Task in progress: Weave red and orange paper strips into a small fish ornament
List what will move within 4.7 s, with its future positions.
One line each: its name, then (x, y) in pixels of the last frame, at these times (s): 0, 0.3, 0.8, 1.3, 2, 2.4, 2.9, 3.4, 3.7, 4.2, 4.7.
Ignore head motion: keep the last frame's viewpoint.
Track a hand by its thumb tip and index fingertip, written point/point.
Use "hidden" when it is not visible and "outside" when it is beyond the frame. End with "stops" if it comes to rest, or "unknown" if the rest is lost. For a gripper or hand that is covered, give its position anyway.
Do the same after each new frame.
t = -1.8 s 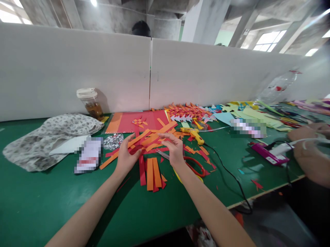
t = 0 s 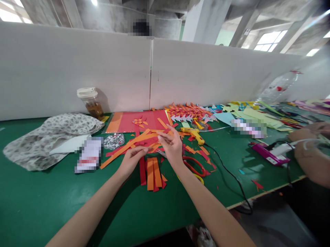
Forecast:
left hand: (149, 149)/(152, 150) (139, 142)/(148, 149) (149, 149)/(148, 148) (146, 148)/(141, 146) (148, 150)/(141, 145) (148, 150)/(142, 145) (148, 151)/(142, 144) (149, 151)/(142, 144) (147, 148)/(141, 145) (147, 148)/(141, 144) (147, 149)/(139, 148)
right hand: (160, 136)/(167, 125) (161, 136)/(167, 128) (161, 137)/(167, 129) (152, 141)/(156, 130) (152, 144)/(158, 130) (152, 144)/(158, 131) (152, 144)/(158, 131) (152, 144)/(159, 131) (151, 144)/(159, 131) (152, 144)/(158, 131) (159, 138)/(165, 129)

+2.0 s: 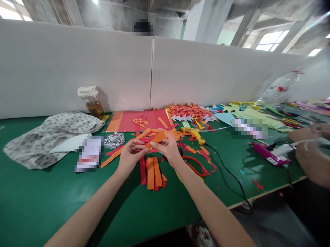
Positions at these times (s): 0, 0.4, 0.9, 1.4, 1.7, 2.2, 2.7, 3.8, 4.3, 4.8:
left hand: (149, 149)/(142, 144) (149, 150)/(143, 144) (149, 150)/(143, 144) (149, 150)/(142, 144) (148, 148)/(142, 144) (147, 147)/(142, 144) (147, 148)/(140, 148) (148, 151)/(140, 150) stops
right hand: (152, 143)/(158, 130) (152, 143)/(158, 130) (153, 143)/(159, 131) (152, 144)/(159, 131) (152, 144)/(159, 131) (152, 144)/(159, 131) (159, 137)/(166, 128) (166, 133)/(173, 130) (168, 130)/(172, 130) (155, 141)/(159, 131)

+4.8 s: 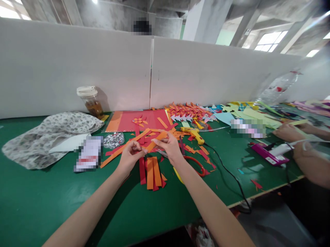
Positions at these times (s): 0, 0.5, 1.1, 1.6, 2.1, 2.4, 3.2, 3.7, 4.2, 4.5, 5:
long folded orange paper strip: (156, 141) (155, 142) (155, 142) (152, 142) (150, 143) (149, 143) (148, 144) stops
left hand: (148, 151)/(139, 150) (147, 151)/(139, 150) (148, 150)/(142, 146) (147, 146)/(145, 147) (152, 154)/(142, 151) (150, 150)/(145, 146) stops
right hand: (154, 141)/(158, 131) (155, 140)/(161, 132) (153, 140)/(157, 136) (155, 136)/(154, 142) unknown

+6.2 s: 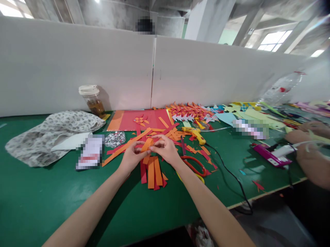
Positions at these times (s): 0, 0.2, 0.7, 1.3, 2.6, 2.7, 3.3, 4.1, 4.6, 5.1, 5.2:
left hand: (151, 151)/(146, 144) (151, 151)/(146, 144) (150, 152)/(146, 145) (151, 150)/(145, 144) (149, 150)/(142, 145) (150, 150)/(142, 145) (150, 151)/(142, 146) (150, 150)/(141, 147) stops
right hand: (150, 148)/(152, 139) (151, 147)/(152, 138) (151, 147)/(153, 138) (153, 144)/(157, 135) (151, 147)/(154, 144) (152, 147)/(155, 144) (152, 147)/(155, 147) (152, 148)/(157, 146) stops

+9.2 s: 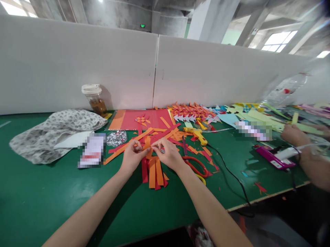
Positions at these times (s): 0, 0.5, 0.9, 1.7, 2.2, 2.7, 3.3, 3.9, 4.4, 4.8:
left hand: (152, 148)/(140, 148) (152, 150)/(140, 150) (151, 150)/(140, 150) (152, 150)/(142, 150) (150, 149)/(149, 146) (147, 147)/(148, 140) (148, 147)/(144, 143) stops
right hand: (155, 147)/(160, 150) (154, 149)/(160, 149) (155, 148)/(160, 149) (164, 141)/(164, 144) (166, 143)/(163, 142) (165, 136)/(163, 133) (162, 137)/(162, 134) (154, 145)/(160, 141) (153, 146)/(159, 145) (154, 148)/(159, 146)

